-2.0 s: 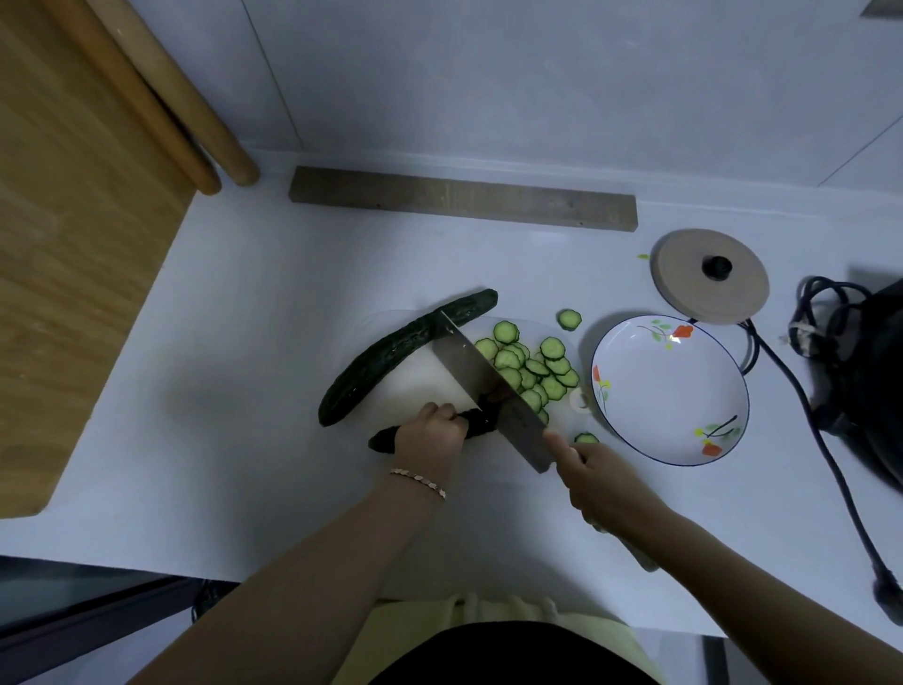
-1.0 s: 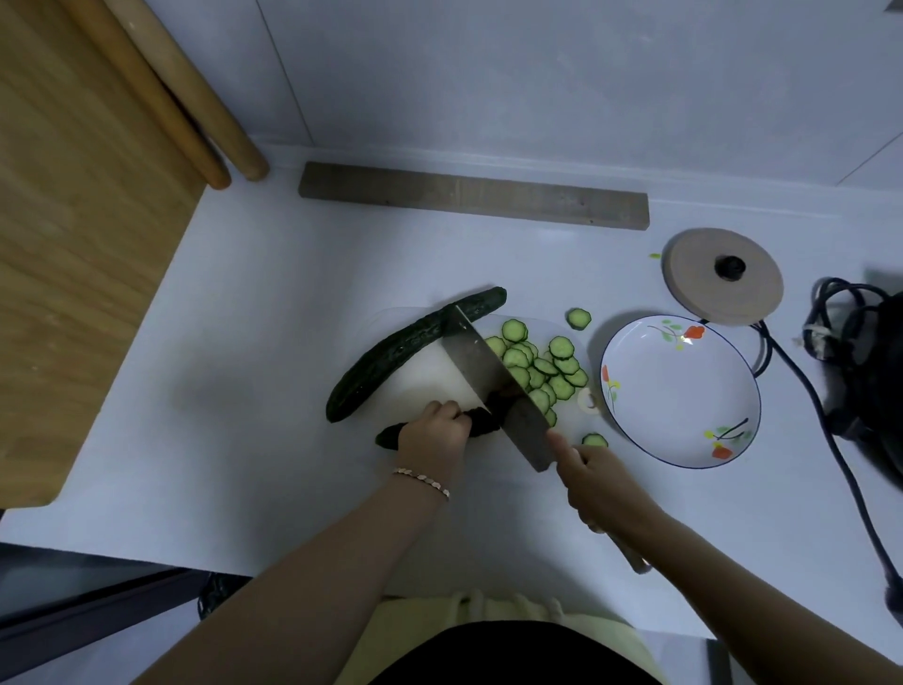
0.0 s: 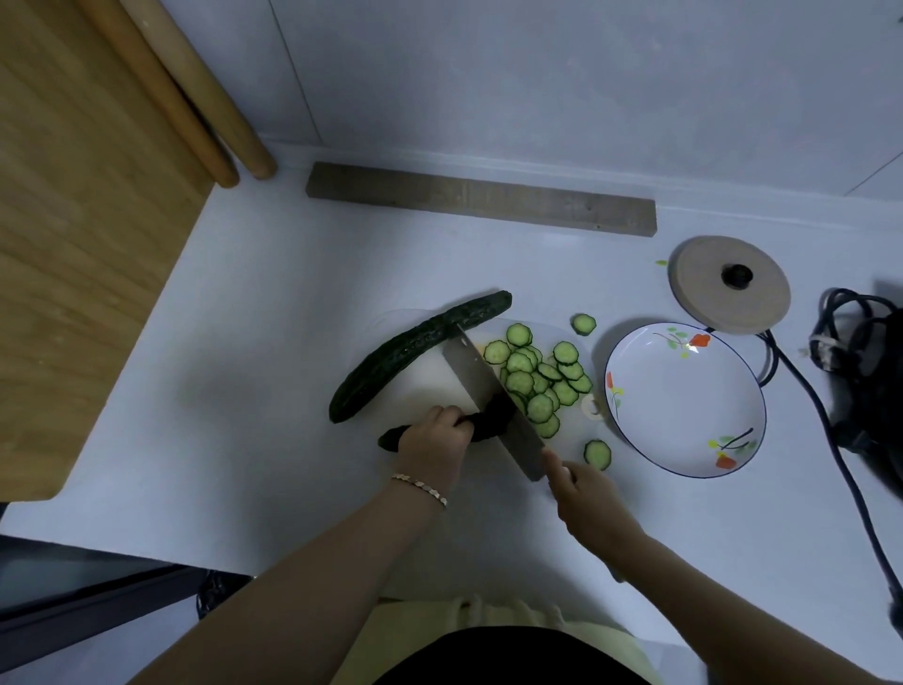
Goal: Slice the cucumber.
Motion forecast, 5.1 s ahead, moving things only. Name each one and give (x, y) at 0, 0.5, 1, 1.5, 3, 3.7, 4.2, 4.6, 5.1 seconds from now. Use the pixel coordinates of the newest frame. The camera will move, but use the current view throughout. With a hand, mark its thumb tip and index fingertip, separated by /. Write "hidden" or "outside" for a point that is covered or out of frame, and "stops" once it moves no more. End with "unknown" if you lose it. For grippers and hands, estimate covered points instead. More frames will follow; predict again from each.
steel cleaver: (499, 410) (516, 400) (502, 414) (510, 404) (508, 426) (503, 419) (491, 419) (508, 408) (554, 408)
left hand: (450, 472)/(463, 452) (453, 470)/(467, 449) (455, 470)/(466, 450) (457, 436)/(468, 435) (449, 487)/(462, 465) (450, 487)/(462, 465) (452, 454)/(460, 458) (453, 446)/(464, 451) (565, 415)/(562, 352)
right hand: (538, 449)/(562, 500) (557, 429)/(588, 485) (543, 443)/(585, 490) (548, 437)/(578, 486) (549, 456)/(585, 504) (548, 452)/(583, 504) (529, 459)/(568, 507) (547, 435)/(566, 486) (562, 421)/(611, 449)

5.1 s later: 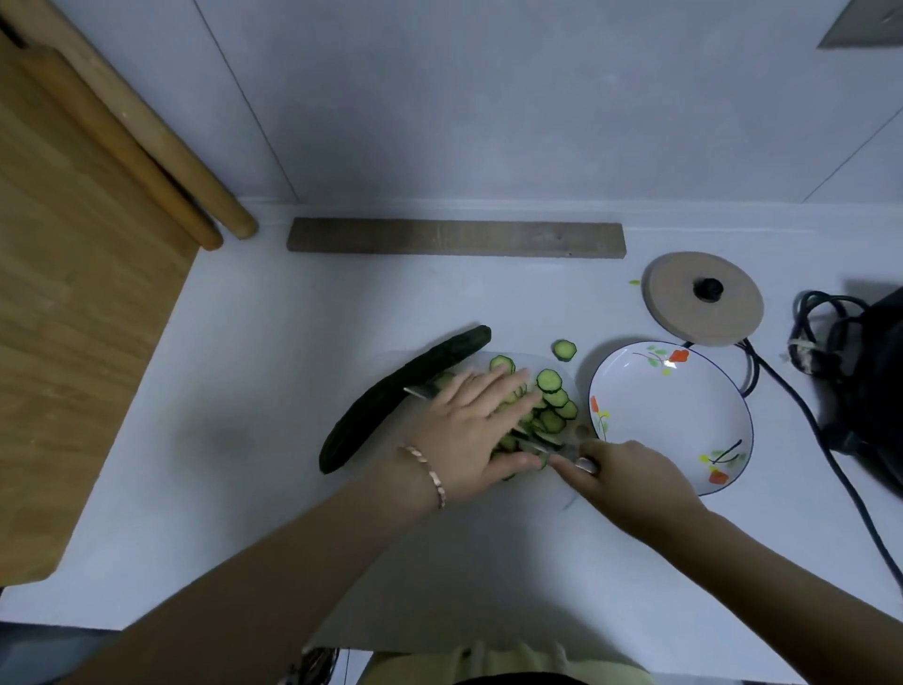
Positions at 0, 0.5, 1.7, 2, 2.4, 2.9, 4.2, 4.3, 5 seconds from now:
steel cleaver: (536, 441) (536, 438) (522, 447) (536, 434) (505, 454) (522, 443) (491, 448) (490, 455) (493, 443)
left hand: (543, 450)/(538, 385) (522, 431)/(514, 372) (506, 386)/(522, 348) (424, 342)/(430, 336) (417, 528)/(420, 487) (424, 478)/(430, 443) (445, 518)/(454, 490) (444, 518)/(454, 492) (443, 511)/(454, 484)
right hand: (545, 454)/(596, 478) (552, 463)/(594, 459) (562, 462)/(612, 473) (595, 469)/(647, 505) (550, 479)/(580, 529) (564, 459)/(593, 511) (536, 472)/(580, 521) (538, 478)/(582, 522) (535, 471)/(572, 517)

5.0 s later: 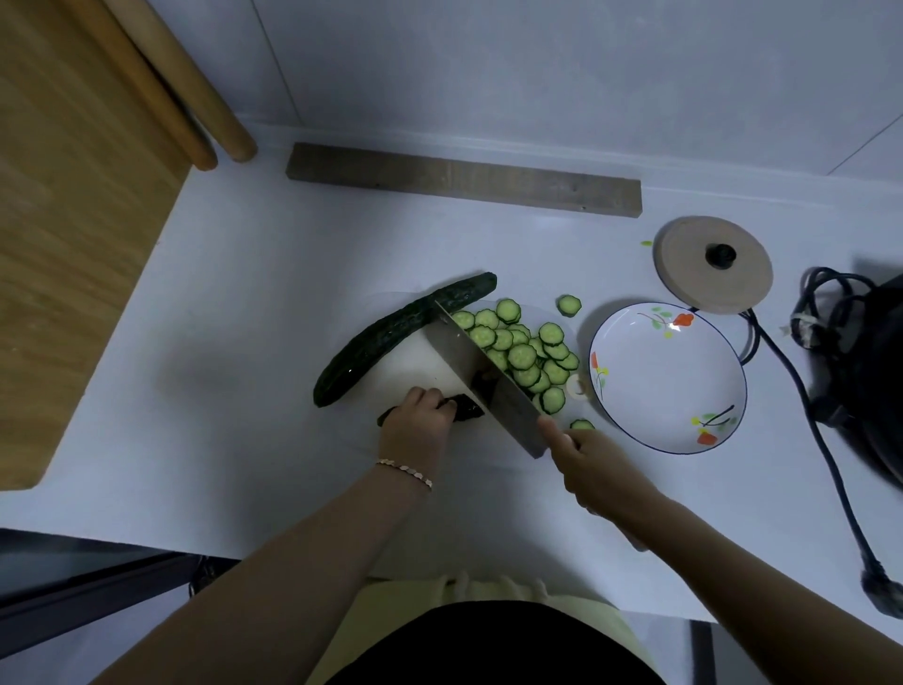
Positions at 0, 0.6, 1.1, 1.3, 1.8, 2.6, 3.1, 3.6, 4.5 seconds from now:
steel cleaver: (492, 387) (489, 387) (477, 396) (472, 392) (502, 385) (482, 390) (488, 381) (483, 398) (484, 387)
left hand: (435, 452)/(448, 427) (433, 451)/(447, 429) (433, 462)/(446, 440) (434, 454)/(442, 437) (438, 418)/(444, 426) (437, 440)/(447, 430) (435, 454)/(447, 428) (435, 456)/(445, 437) (430, 463)/(440, 444)
right hand: (533, 416)/(565, 463) (534, 417)/(568, 463) (520, 423)/(561, 468) (510, 429)/(546, 473) (544, 416)/(576, 460) (523, 426)/(559, 468) (534, 413)/(568, 456) (521, 427)/(555, 479) (528, 415)/(563, 464)

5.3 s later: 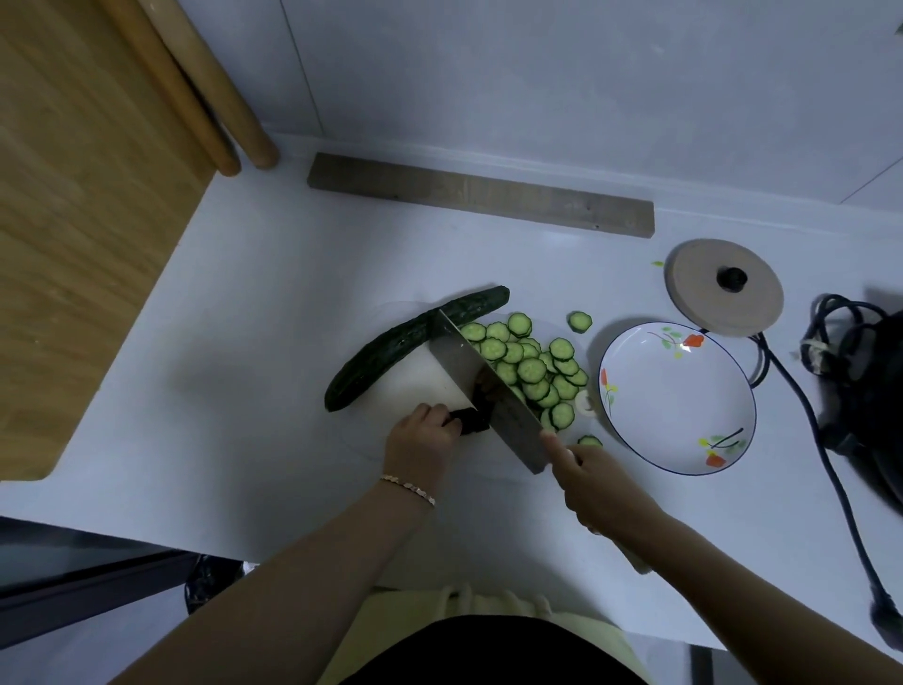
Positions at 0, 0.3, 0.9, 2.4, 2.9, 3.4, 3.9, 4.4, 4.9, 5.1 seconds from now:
steel cleaver: (495, 398) (490, 402) (493, 397) (491, 401) (473, 401) (500, 400) (482, 409) (495, 401) (475, 407) (494, 399)
left hand: (442, 441)/(452, 443) (438, 476)/(450, 452) (440, 446)/(446, 434) (435, 473)/(445, 452) (436, 461)/(446, 450) (437, 468)/(448, 451) (444, 447)/(450, 452) (436, 446)/(444, 448) (440, 460)/(445, 444) (441, 456)/(448, 432)
right hand: (537, 430)/(569, 481) (531, 434)/(575, 482) (529, 431)/(557, 483) (532, 436)/(563, 486) (510, 439)/(544, 487) (542, 434)/(571, 485) (521, 447)/(550, 500) (535, 437)/(569, 485) (514, 442)/(537, 495) (528, 432)/(548, 482)

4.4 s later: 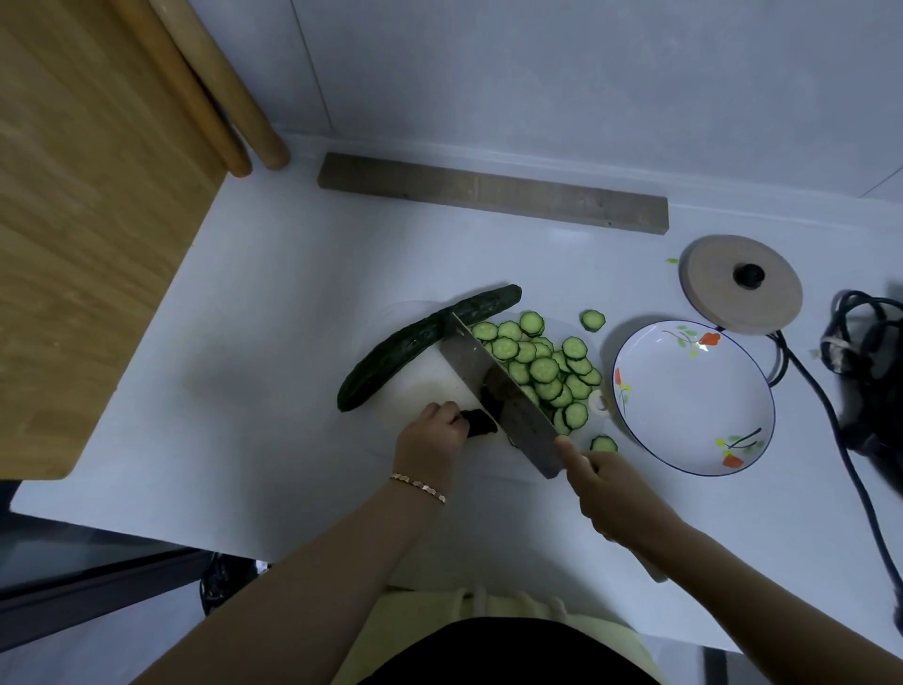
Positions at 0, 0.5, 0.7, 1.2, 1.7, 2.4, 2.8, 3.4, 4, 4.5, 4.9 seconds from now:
steel cleaver: (509, 401) (489, 407) (508, 399) (498, 409) (483, 409) (506, 404) (494, 415) (514, 396) (492, 411) (506, 402) (491, 411)
left hand: (449, 446)/(458, 448) (453, 459)/(459, 444) (454, 456)/(461, 432) (446, 474)/(459, 451) (451, 458)/(459, 447) (454, 456)/(463, 440) (453, 463)/(463, 445) (455, 433)/(460, 433) (453, 455)/(458, 442) (449, 443)/(460, 436) (450, 443)/(458, 438)
right hand: (550, 437)/(585, 486) (528, 443)/(552, 495) (543, 433)/(563, 483) (540, 440)/(575, 495) (522, 453)/(555, 500) (547, 432)/(580, 490) (531, 447)/(566, 499) (557, 430)/(585, 483) (531, 448)/(561, 497) (548, 434)/(584, 486) (529, 445)/(560, 494)

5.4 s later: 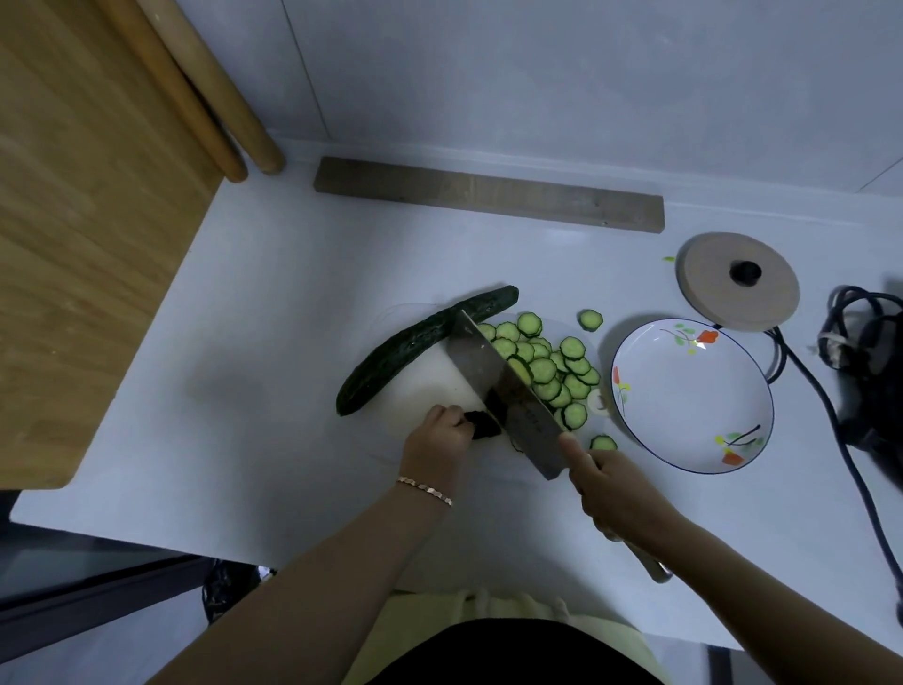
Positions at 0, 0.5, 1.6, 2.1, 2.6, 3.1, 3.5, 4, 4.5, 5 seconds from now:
steel cleaver: (514, 401) (494, 408) (515, 405) (554, 400) (534, 415) (539, 420) (543, 416) (627, 369) (690, 331) (647, 338)
pile of cucumber slices: (545, 369) (545, 369) (545, 369) (545, 369) (571, 368) (578, 366) (570, 363) (558, 375) stops
single cucumber slice: (602, 445) (602, 445) (602, 445) (602, 445) (602, 445) (602, 445) (602, 445) (602, 445) (602, 421) hidden
left hand: (456, 463)/(465, 447) (455, 448)/(462, 445) (466, 440)/(473, 431) (546, 357)/(558, 339) (549, 391)/(560, 342) (577, 386)/(585, 328) (559, 369)/(572, 322) (535, 266)/(542, 265) (599, 498)/(591, 458) (526, 369)/(523, 342)
right hand: (557, 433)/(588, 486) (533, 446)/(565, 493) (555, 437)/(579, 486) (576, 416)/(626, 450) (598, 433)/(642, 447) (595, 441)/(634, 448) (586, 430)/(627, 446) (680, 399)/(726, 450) (731, 372)/(745, 438) (690, 381)/(711, 441)

